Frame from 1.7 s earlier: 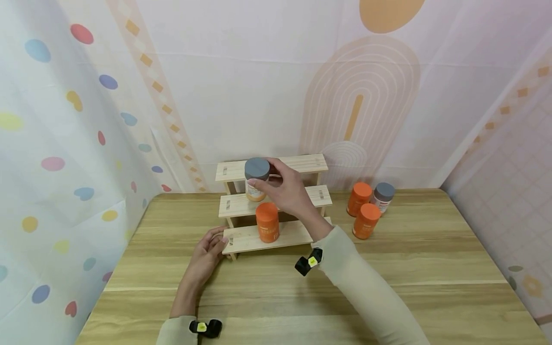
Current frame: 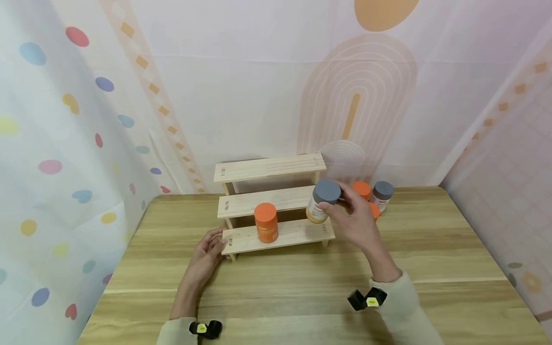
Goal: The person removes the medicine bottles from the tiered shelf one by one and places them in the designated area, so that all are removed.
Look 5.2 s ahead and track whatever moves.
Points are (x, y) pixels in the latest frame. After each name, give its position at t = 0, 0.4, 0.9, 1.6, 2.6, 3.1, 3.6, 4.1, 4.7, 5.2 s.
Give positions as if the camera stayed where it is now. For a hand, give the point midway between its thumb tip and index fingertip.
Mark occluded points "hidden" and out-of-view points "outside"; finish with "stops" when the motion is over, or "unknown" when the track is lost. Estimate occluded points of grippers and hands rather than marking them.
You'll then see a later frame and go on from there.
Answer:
white-labeled medicine bottle with gray cap: (323, 201) (339, 203) (361, 200) (390, 196) (397, 211) (391, 218) stops
right hand: (310, 194) (327, 198) (349, 194) (381, 187) (385, 201) (380, 208) (381, 206) (381, 198) (369, 196) (354, 196)

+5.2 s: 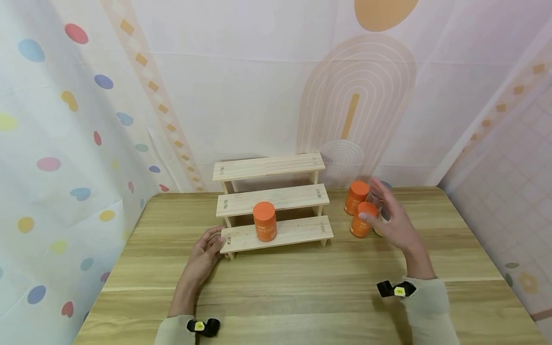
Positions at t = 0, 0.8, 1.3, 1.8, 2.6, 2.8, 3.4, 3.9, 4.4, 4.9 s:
orange medicine bottle: (265, 221) (265, 221) (265, 221) (265, 221) (265, 221) (265, 221) (265, 221) (273, 220) (286, 218) (313, 218)
right hand: (352, 195) (329, 200) (303, 210) (286, 212) (263, 212) (255, 212) (249, 212) (258, 210) (271, 209) (299, 210)

